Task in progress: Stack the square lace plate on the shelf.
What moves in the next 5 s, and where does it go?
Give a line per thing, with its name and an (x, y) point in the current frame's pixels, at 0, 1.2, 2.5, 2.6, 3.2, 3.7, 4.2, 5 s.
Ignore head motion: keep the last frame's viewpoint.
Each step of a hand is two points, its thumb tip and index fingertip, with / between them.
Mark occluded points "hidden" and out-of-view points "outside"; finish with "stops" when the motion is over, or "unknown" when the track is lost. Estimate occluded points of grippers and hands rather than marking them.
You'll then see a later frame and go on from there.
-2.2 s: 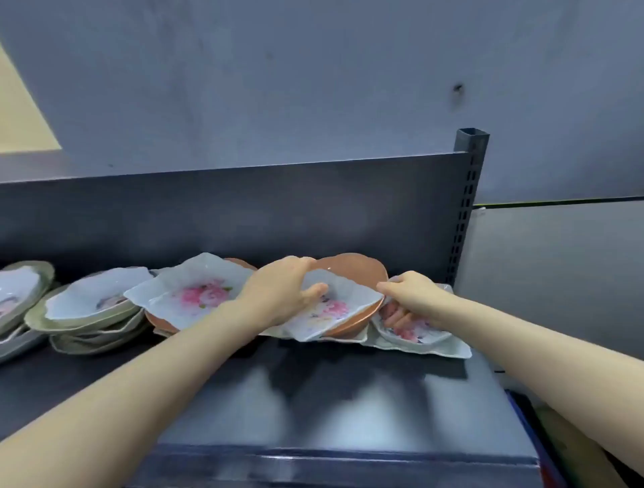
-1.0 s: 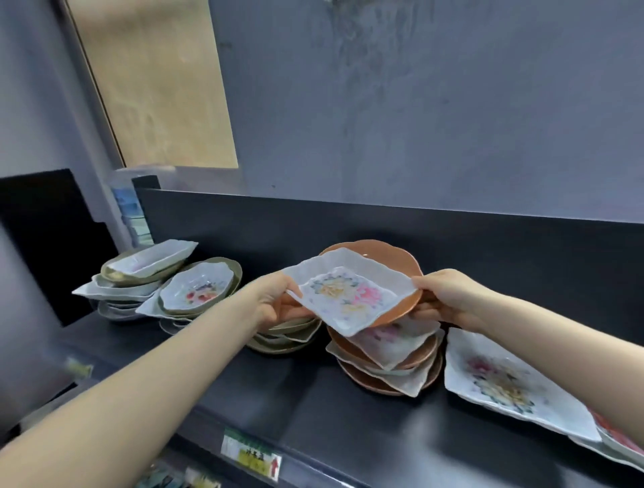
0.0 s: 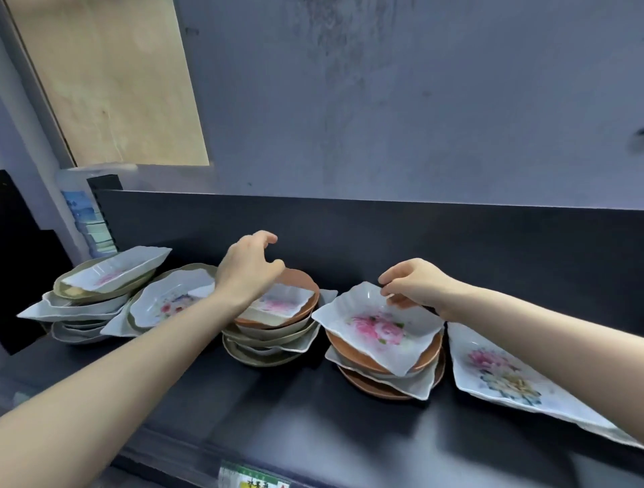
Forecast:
white square lace plate with pink and yellow bouquet: (513, 374) (524, 363) outside outside (610, 402) stops
small white lace bowl with pink and orange flowers: (620, 414) (620, 414) (631, 406) (635, 393) (501, 317) (517, 342) (526, 342) (506, 372)
left hand: (275, 259)/(273, 235) (514, 323)/(516, 309) (576, 350)/(580, 356) (576, 334)/(582, 341) (455, 282)/(464, 286) (463, 312)/(470, 313) (460, 297)/(466, 298) (365, 300)/(374, 297)
right hand: (390, 292)/(381, 286) (643, 382)/outside outside outside outside outside (605, 351)/(584, 349) (562, 345)/(540, 350)

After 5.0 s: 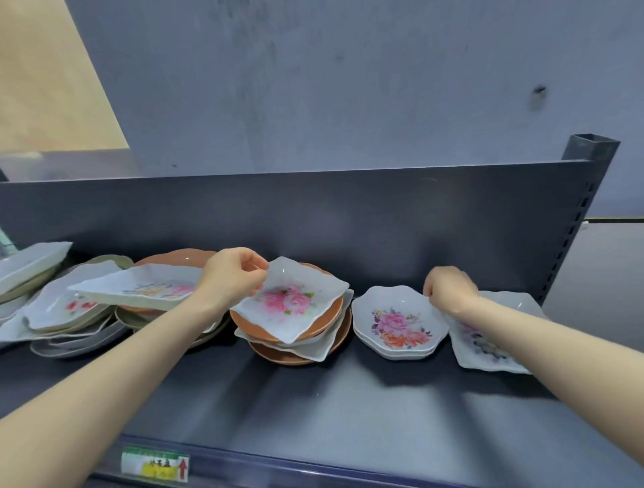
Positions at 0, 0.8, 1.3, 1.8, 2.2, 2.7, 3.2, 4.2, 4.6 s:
white square lace plate with pale yellow and pink flowers: (146, 287) (146, 287) (146, 287) (171, 275) (230, 263) (351, 283) (385, 282) (431, 316) (493, 313)
white square lace plate with pink roses: (289, 300) (289, 300) (285, 274) (289, 278) (359, 280) (505, 305) (526, 318) stops
left hand: (258, 275)/(267, 270) (180, 269)/(190, 262) (101, 271)/(115, 273) (100, 263)/(102, 276) (168, 264)/(177, 276) (304, 290)/(309, 294) (336, 296)/(343, 292) (380, 329)/(385, 322) (432, 329)/(437, 316)
right hand: (449, 295)/(432, 301) (352, 286)/(344, 291) (351, 265)/(345, 260) (353, 274)/(349, 269) (427, 283)/(419, 276) (590, 336)/(578, 321) (618, 361)/(605, 344) (507, 331)/(495, 326) (569, 336)/(561, 322)

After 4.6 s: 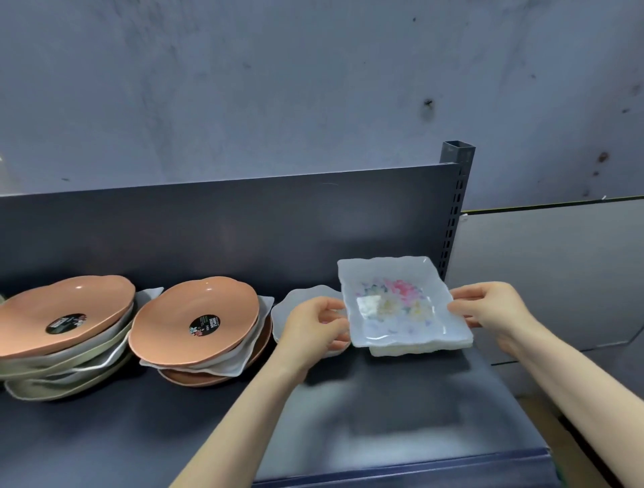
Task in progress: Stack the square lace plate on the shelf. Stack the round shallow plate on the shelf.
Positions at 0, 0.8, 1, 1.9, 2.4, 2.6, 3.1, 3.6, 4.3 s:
orange round shallow plate: (195, 320) (195, 320) (195, 320) (207, 300) (72, 284) (56, 297) (54, 311) stops
small white lace bowl with multicolored flowers: hidden hidden hidden (210, 334) (210, 334) (210, 334) (210, 334) (207, 317) (179, 288)
white square lace plate with pink, yellow and blue flowers: (216, 357) (216, 357) (216, 357) (216, 357) (216, 357) (216, 357) (216, 357) (216, 357) (211, 344)
left hand: (340, 325)/(345, 312) (302, 340)/(308, 326) (271, 346)/(276, 329) (100, 312)/(91, 294) outside/(2, 277) outside outside (119, 293)/(133, 266) (119, 314)/(139, 284)
right hand: (454, 313)/(446, 302) (428, 296)/(415, 284) (365, 304)/(349, 295) (258, 273)/(243, 266) (212, 281)/(205, 278) (219, 293)/(217, 288) (258, 308)/(256, 306) (261, 300)/(246, 295) (267, 323)/(263, 336)

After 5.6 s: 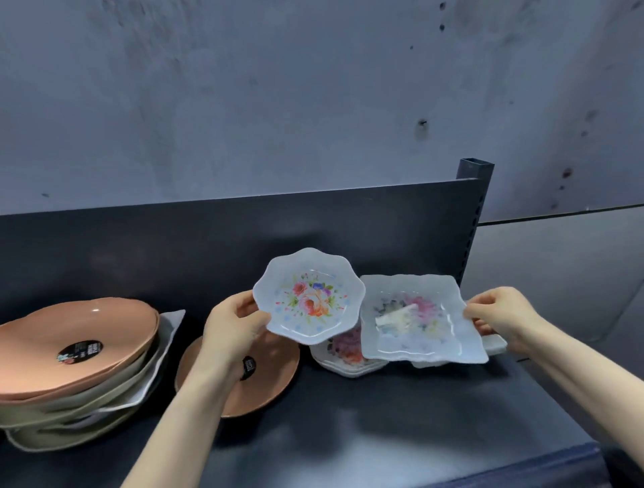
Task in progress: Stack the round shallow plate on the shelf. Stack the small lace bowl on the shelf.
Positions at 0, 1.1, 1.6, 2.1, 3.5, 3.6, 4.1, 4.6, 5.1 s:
orange round shallow plate: (70, 360) (70, 360) (70, 360) (70, 360) (84, 349) (81, 340) (223, 303) (236, 371) (236, 371)
orange round shallow plate: (72, 344) (72, 344) (72, 344) (72, 344) (81, 337) (78, 327) (221, 295) (234, 362) (234, 362)
small white lace bowl with multicolored flowers: (309, 296) (348, 319) (354, 327) (344, 331) stops
white square lace plate with pink, yellow and blue flowers: (419, 317) (431, 325) stops
left hand: (266, 322)/(278, 297) (317, 344)/(317, 321) (273, 341)/(270, 324) (245, 364)/(249, 342) outside outside (146, 331)/(150, 326) (127, 330)/(132, 307) outside
right hand: (471, 318)/(464, 320) (426, 296)/(435, 309) (397, 310)/(402, 311) (386, 299)/(383, 301) (163, 325)/(158, 326) (165, 318)/(158, 314) (286, 293)/(288, 290) (294, 331)/(297, 334) (236, 314)/(231, 322)

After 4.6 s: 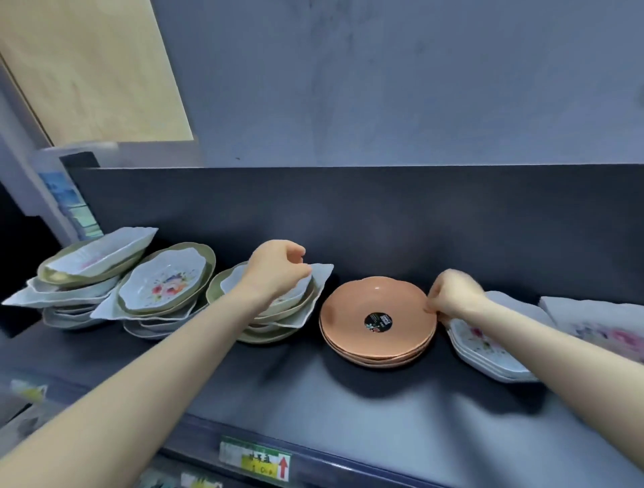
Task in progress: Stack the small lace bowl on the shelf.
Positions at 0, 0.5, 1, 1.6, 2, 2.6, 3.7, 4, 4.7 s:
small white lace bowl with multicolored flowers: (267, 288) (267, 288) (267, 288) (247, 283) (237, 283) (225, 274) (460, 331) (515, 319) (563, 337)
small white lace bowl with multicolored flowers: (163, 280) (163, 280) (163, 280) (163, 280) (164, 280) (166, 282) (362, 259) (389, 257) (415, 279)
left hand: (303, 268)/(305, 251) (206, 267)/(214, 254) (140, 251)/(151, 237) (168, 253)/(184, 255) (173, 244)/(185, 247) (168, 250)/(175, 254) (320, 268)/(326, 267) (353, 280)/(355, 274) (383, 303)/(387, 288)
right hand: (433, 309)/(435, 313) (382, 278)/(376, 284) (313, 281)/(316, 278) (311, 282)/(313, 282) (303, 281)/(300, 278) (306, 282)/(305, 279) (579, 385)/(575, 367) (604, 353)/(597, 342) (561, 311)/(543, 310)

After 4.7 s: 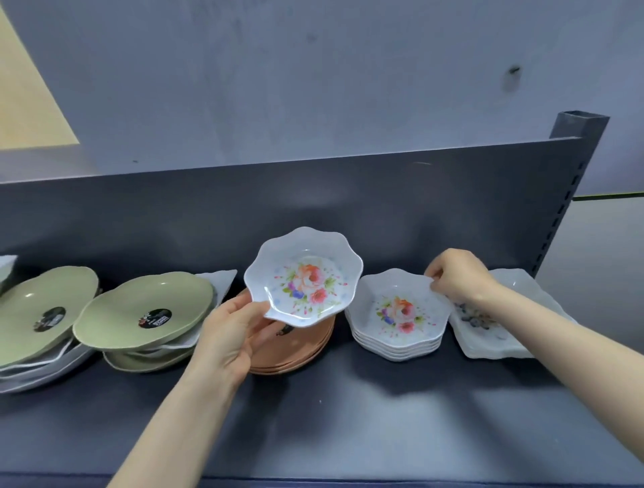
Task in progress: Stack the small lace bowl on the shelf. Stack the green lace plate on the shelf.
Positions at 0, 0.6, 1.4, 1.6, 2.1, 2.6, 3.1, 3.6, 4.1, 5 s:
small white lace bowl with multicolored flowers: (304, 277) (354, 298) (398, 311) stops
green lace plate: (144, 311) (144, 311) (144, 311) (144, 311) (144, 311) (144, 311) (175, 310) (168, 267) (278, 256) (362, 275)
white square lace plate with pink and yellow bouquet: (191, 317) (191, 317) (191, 317) (191, 317) (191, 317) (191, 317) (154, 313) (209, 291) (360, 297) (502, 309)
left hand: (272, 306)/(275, 290) (326, 326)/(319, 313) (275, 338)/(285, 325) (258, 339)/(268, 327) (177, 314)/(187, 305) (68, 294)/(80, 280) (106, 281)/(128, 270) (96, 243)/(119, 241) (209, 259)/(218, 242) (314, 294)/(311, 275)
right hand: (445, 285)/(432, 286) (405, 287)/(401, 292) (444, 287)/(448, 278) (449, 291)/(449, 287) (360, 277)/(350, 275) (227, 301)/(237, 300) (218, 324)/(214, 334) (264, 302)/(284, 304) (438, 318)/(445, 320) (586, 314)/(576, 323)

